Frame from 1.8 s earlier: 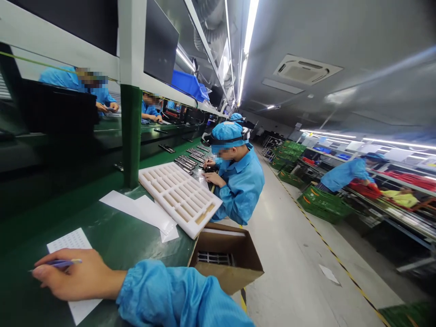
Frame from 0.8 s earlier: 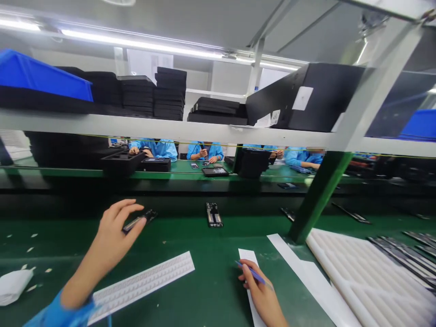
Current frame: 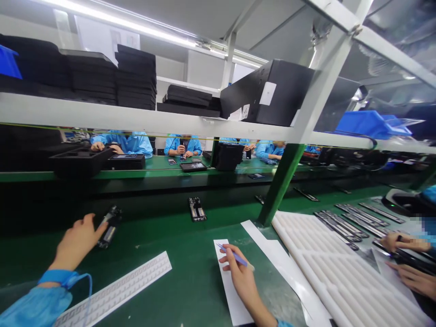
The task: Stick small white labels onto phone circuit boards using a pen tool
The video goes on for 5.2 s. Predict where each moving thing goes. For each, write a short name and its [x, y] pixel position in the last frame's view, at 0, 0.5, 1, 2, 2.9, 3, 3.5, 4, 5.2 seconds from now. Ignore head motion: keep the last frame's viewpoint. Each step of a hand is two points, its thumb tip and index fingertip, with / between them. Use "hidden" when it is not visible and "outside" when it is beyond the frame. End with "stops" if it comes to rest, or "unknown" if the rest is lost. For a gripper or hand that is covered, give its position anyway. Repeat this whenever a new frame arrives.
purple pen-like tweezers: [236, 257] [233, 260] [233, 259] [251, 254] [250, 254] [251, 254] [231, 263] [221, 273] [212, 255]
open black phone chassis: [110, 227] [113, 224] [135, 213] [197, 324] stops
left hand: [103, 220]/[93, 217] [121, 224]/[110, 220] [136, 219]/[130, 205] [228, 277]/[229, 259] [228, 279]/[226, 260] [229, 279]/[227, 259] [187, 293]/[188, 267] [193, 304]/[193, 272] [171, 303]/[174, 278]
right hand: [229, 249]/[222, 248] [224, 251]/[219, 252] [224, 251]/[218, 251] [235, 251]/[237, 256] [235, 252]/[235, 257] [235, 252]/[235, 256] [214, 261]/[215, 265] [202, 273]/[204, 276] [195, 253]/[199, 253]

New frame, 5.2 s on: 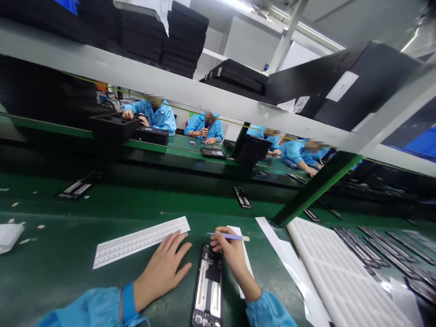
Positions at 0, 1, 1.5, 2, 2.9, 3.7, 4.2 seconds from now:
purple pen-like tweezers: [230, 236] [196, 213] [198, 212] [244, 310] outside stops
left hand: [189, 262]/[192, 245] [179, 239]/[182, 224] [178, 238]/[182, 224] [184, 318]/[198, 300] outside/[205, 316] outside/[206, 316] outside/[208, 325]
right hand: [216, 230]/[216, 231] [182, 216]/[184, 218] [184, 214]/[185, 216] [224, 300]/[222, 303] [221, 318]/[217, 323] [221, 318]/[217, 322] [221, 318]/[217, 326]

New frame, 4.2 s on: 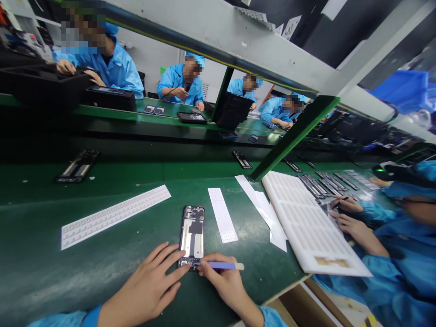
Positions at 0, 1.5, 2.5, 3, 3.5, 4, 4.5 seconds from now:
purple pen-like tweezers: [221, 265] [217, 266] [239, 205] [236, 205] [243, 201] [235, 201] [236, 201]
open black phone chassis: [192, 238] [192, 238] [191, 221] [183, 164] [195, 164] stops
open black phone chassis: [78, 165] [78, 165] [78, 165] [78, 165] [126, 158] [158, 195] [190, 231]
left hand: [174, 278]/[191, 268] [174, 280]/[186, 268] [204, 251]/[209, 242] [181, 166]/[185, 162] [128, 161]/[123, 157] unknown
right hand: [202, 261]/[199, 267] [199, 263]/[197, 271] [231, 196]/[228, 200] [227, 198]/[223, 202] [232, 195]/[228, 199] [224, 196]/[222, 202] [225, 195]/[223, 201]

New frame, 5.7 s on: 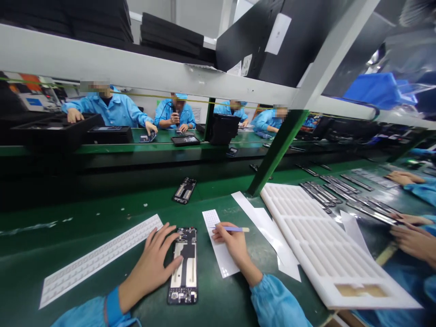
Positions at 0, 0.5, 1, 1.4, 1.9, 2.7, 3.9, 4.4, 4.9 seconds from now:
purple pen-like tweezers: [231, 229] [202, 235] [201, 235] [212, 229] [166, 208] [164, 211] [216, 295] stops
left hand: [181, 254]/[184, 234] [179, 263]/[178, 239] [179, 263]/[179, 239] [174, 256]/[173, 237] [159, 255]/[157, 235] [159, 254]/[158, 235] [162, 316]/[180, 302] [162, 316]/[180, 302] [163, 318]/[183, 296]
right hand: [215, 223]/[214, 227] [186, 233]/[189, 236] [185, 234]/[188, 238] [196, 224]/[199, 225] [149, 215]/[155, 216] [147, 217]/[152, 219] [193, 290]/[193, 291] [192, 291]/[190, 294] [193, 292]/[191, 294]

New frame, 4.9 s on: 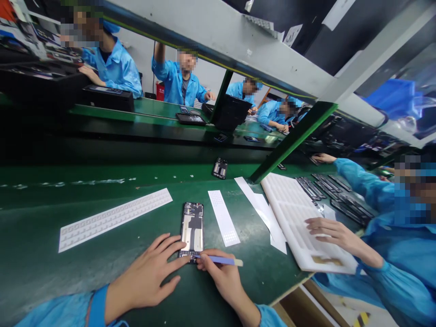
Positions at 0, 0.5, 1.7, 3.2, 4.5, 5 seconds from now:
purple pen-like tweezers: [221, 261] [221, 260] [217, 260] [237, 203] [237, 207] [236, 207]
open black phone chassis: [192, 233] [192, 233] [192, 233] [187, 170] [194, 130] [194, 130]
left hand: [174, 273]/[192, 257] [175, 276]/[190, 257] [173, 274]/[189, 261] [194, 178]/[192, 180] [220, 208]/[223, 209] [208, 174]/[202, 133]
right hand: [202, 255]/[198, 257] [200, 257]/[199, 254] [200, 258]/[197, 258] [232, 196]/[225, 194] [230, 198]/[224, 197] [229, 199]/[223, 198]

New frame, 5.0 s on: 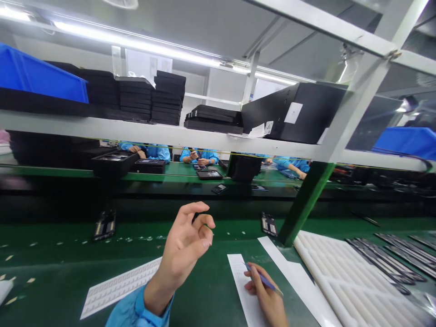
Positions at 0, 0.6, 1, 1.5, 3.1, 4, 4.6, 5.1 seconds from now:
open black phone chassis: [105, 224] [105, 224] [105, 224] [105, 224] hidden [214, 307] stops
left hand: [210, 240]/[205, 211] [209, 241]/[203, 220] [208, 241]/[204, 230] [209, 240]/[205, 236] unknown
right hand: [253, 267]/[248, 266] [252, 267]/[247, 266] [252, 268]/[247, 267] [251, 267]/[246, 267] [259, 263]/[255, 265] [249, 267]/[249, 273] [247, 270]/[248, 277] [247, 271]/[247, 276]

